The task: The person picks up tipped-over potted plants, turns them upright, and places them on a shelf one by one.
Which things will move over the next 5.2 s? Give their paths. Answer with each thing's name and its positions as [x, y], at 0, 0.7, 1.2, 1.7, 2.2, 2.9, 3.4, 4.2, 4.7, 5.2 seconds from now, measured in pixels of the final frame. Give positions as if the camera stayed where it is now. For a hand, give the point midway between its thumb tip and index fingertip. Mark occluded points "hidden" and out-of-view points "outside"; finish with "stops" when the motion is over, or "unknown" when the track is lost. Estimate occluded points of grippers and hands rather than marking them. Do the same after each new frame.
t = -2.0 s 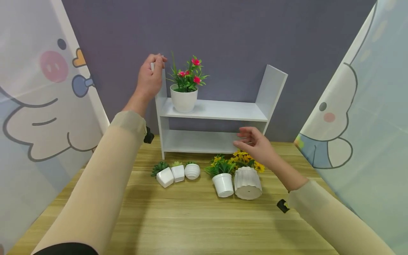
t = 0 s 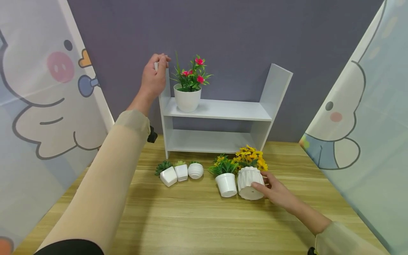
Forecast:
ribbed white pot with yellow daisies: [251, 178] [257, 180] [258, 179] [259, 178] [259, 176] [257, 176] [256, 177] [255, 178] stops
right hand: [259, 181] [266, 185] [267, 188] [268, 187] [267, 186] [265, 183] [263, 183] stops

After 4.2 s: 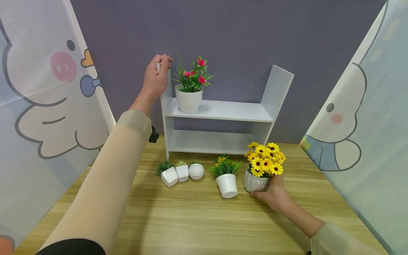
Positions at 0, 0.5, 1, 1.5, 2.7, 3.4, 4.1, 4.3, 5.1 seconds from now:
ribbed white pot with yellow daisies: [257, 178] [257, 180] [257, 181] [256, 180] [256, 159] [240, 121] [232, 101] [230, 100] [225, 100]
right hand: [263, 182] [260, 184] [262, 183] [258, 183] [258, 162] [243, 124] [233, 101] [232, 98] [226, 99]

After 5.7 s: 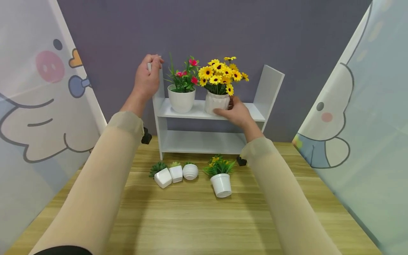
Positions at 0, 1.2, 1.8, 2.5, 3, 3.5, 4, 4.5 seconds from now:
right hand: [221, 102] [235, 109] [244, 164] [230, 187] [225, 186] [227, 188] [229, 188] [227, 183]

